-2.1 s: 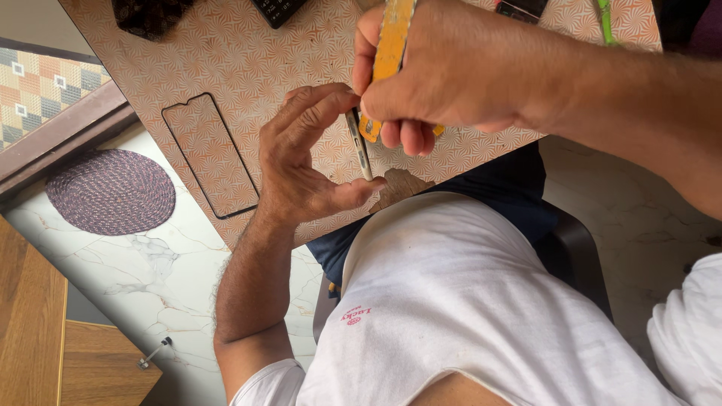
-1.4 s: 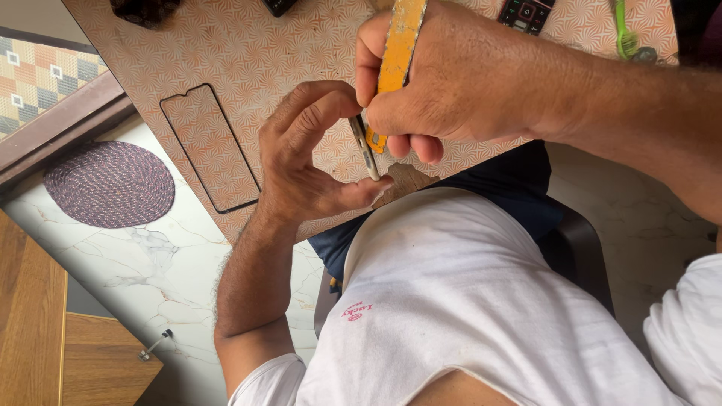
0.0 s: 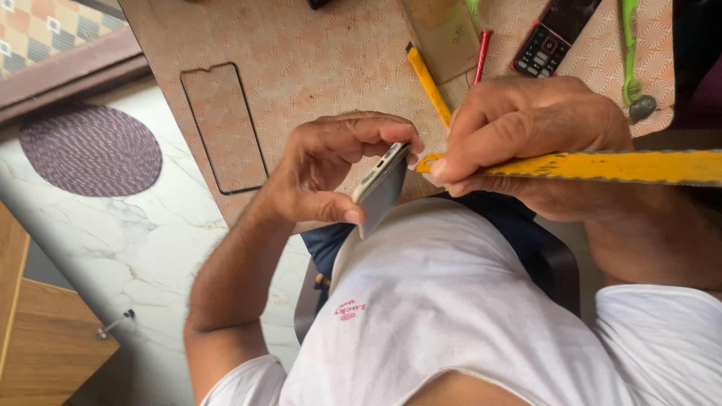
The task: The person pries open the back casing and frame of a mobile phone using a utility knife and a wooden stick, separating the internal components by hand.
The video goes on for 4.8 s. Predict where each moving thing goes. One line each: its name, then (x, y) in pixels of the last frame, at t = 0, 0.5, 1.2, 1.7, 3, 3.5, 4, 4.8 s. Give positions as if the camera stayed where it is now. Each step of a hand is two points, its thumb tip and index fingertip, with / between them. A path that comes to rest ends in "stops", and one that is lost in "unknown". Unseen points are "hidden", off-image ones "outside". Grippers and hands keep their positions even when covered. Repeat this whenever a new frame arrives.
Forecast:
gold and white smartphone: (381, 189) (333, 155) (356, 140) (345, 137) (356, 119) (359, 114) (358, 121) (342, 126)
long flat yellow metal blade: (587, 167) (476, 117) (469, 81) (470, 43) (437, 77) (435, 86) (450, 116) (445, 121)
left hand: (357, 219)/(363, 170) (295, 147)/(361, 93) (327, 143)/(348, 133) (303, 91)/(323, 111) (382, 153)/(326, 60) (377, 150)/(339, 68) (387, 149)/(332, 72) (374, 138)/(315, 82)
right hand: (453, 196)/(448, 169) (416, 128)/(418, 105) (387, 119)/(391, 98) (406, 95)/(405, 83) (377, 137)/(373, 99) (374, 133)/(375, 99) (416, 113)/(404, 113) (371, 117)/(371, 101)

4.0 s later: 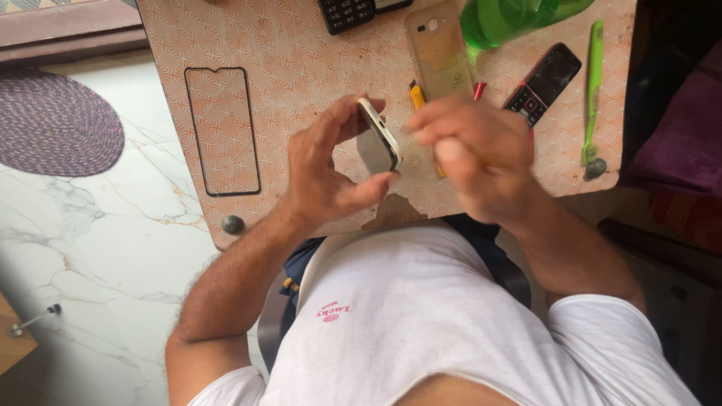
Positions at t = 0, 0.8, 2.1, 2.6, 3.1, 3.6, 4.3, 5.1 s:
gold and white smartphone: (378, 141) (364, 144) (364, 129) (364, 135) (365, 135) (366, 136) stops
long flat yellow metal blade: (474, 153) (485, 158) (441, 175) (470, 138) (467, 157) (468, 159) (469, 172) (472, 183)
left hand: (399, 172)/(364, 92) (389, 160)/(351, 98) (382, 141)/(332, 92) (381, 141)/(337, 91) (383, 148)/(340, 94) (386, 149)/(347, 93) (386, 151)/(348, 95) (384, 154)/(346, 97)
right hand: (445, 145)/(430, 142) (415, 143)/(416, 128) (395, 146)/(398, 134) (410, 140)/(417, 117) (410, 146)/(419, 130) (412, 149)/(419, 134) (411, 154)/(415, 143) (412, 161)/(417, 152)

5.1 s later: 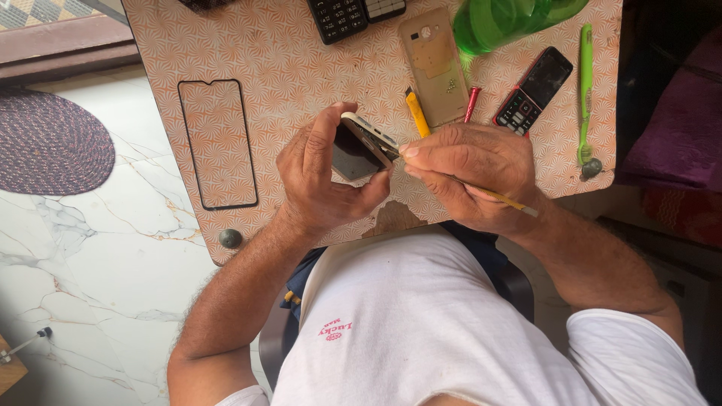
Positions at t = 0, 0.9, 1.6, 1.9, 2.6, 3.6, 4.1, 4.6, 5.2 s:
gold and white smartphone: (362, 148) (367, 150) (368, 153) (369, 154) (369, 155) (370, 156) (371, 159) (371, 159) (378, 187)
long flat yellow metal blade: (472, 188) (455, 160) (457, 168) (457, 170) (463, 179) (455, 184) (465, 194) (463, 186) (476, 249)
left hand: (380, 160)/(341, 104) (388, 158)/(347, 105) (389, 164)/(349, 111) (391, 165)/(348, 111) (389, 167)/(350, 112) (394, 161)/(347, 115) (392, 165)/(350, 118) (393, 169)/(348, 118) (415, 209)/(355, 146)
right hand: (410, 167)/(415, 158) (403, 141)/(411, 132) (401, 148)/(406, 142) (403, 153)/(407, 145) (404, 159)/(409, 149) (402, 151)/(410, 146) (405, 161)/(410, 158) (404, 157)/(412, 154) (409, 211)/(423, 198)

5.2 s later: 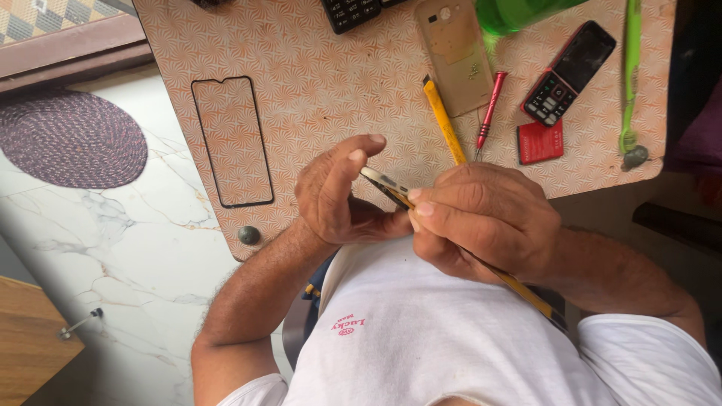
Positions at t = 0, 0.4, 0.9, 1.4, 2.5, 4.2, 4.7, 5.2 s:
gold and white smartphone: (385, 189) (383, 184) (385, 180) (385, 180) (385, 172) (384, 159) (377, 147) (378, 143)
long flat yellow metal blade: (485, 265) (481, 258) (496, 244) (496, 242) (489, 225) (382, 104) (387, 95) (437, 74)
left hand: (426, 211)/(357, 149) (425, 201)/(358, 143) (422, 191)/(362, 142) (421, 193)/(365, 140) (420, 202)/(362, 131) (398, 156)/(377, 107) (398, 150)/(361, 107) (402, 154)/(360, 108)
right hand: (415, 219)/(426, 208) (415, 214)/(426, 203) (416, 206)/(424, 192) (428, 226)/(425, 199) (423, 186)/(430, 176) (401, 73)/(411, 102) (409, 81)/(414, 106) (414, 84)/(404, 91)

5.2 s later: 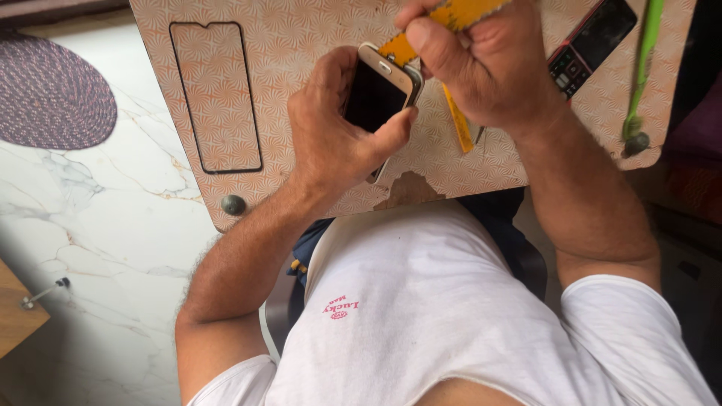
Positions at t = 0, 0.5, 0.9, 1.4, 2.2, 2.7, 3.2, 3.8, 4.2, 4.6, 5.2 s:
gold and white smartphone: (380, 99) (393, 117) (397, 116) (393, 117) (398, 116) (400, 114) (400, 116) (401, 119) (397, 114) (398, 118) (394, 119)
long flat yellow metal blade: (451, 16) (506, 141) (497, 176) (526, 199) (502, 185) (508, 155) (513, 127) (518, 122) (503, 140) (492, 153) (473, 147)
left hand: (405, 111)/(362, 59) (423, 133)/(371, 68) (419, 124)/(371, 68) (419, 133)/(365, 62) (414, 125)/(373, 67) (409, 120)/(377, 73) (406, 119)/(379, 76) (406, 122)/(380, 76) (410, 120)/(372, 68) stops
right hand: (427, 25)/(413, 36) (440, 109)/(445, 100) (444, 126)/(449, 122) (463, 151)/(472, 139) (439, 131)/(442, 127) (436, 118)/(437, 109) (443, 114)/(444, 96) (446, 114)/(449, 98) (444, 110)/(449, 102) (438, 110)/(437, 100) (433, 115)/(435, 100)

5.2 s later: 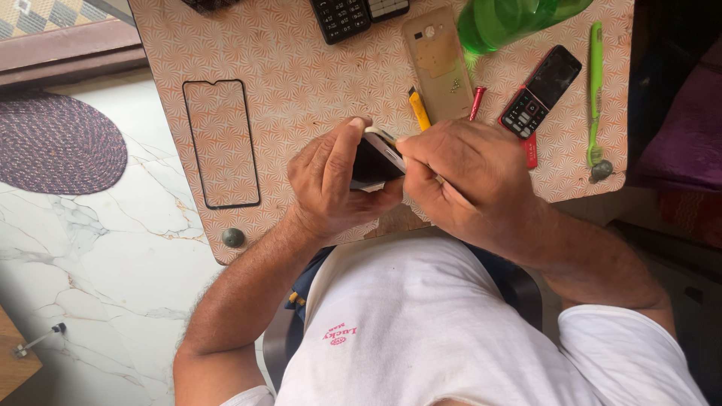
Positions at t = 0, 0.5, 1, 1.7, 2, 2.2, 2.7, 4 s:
gold and white smartphone: (378, 159) (382, 160) (383, 164) (381, 165) (381, 165) (385, 164) (389, 163) (387, 176)
long flat yellow metal blade: (446, 183) (464, 174) (474, 186) (477, 196) (473, 164) (464, 168) (471, 164) (473, 186)
left hand: (391, 159)/(357, 119) (396, 163)/(360, 122) (393, 166)/(365, 126) (393, 170)/(365, 125) (398, 170)/(362, 126) (399, 168)/(368, 124) (399, 165)/(369, 129) (408, 186)/(377, 136)
right hand: (410, 156)/(409, 144) (412, 153)/(409, 145) (416, 165)/(415, 155) (416, 163)/(414, 160) (414, 155)/(418, 143) (407, 149)/(411, 140) (410, 155)/(412, 143) (410, 177)/(411, 169)

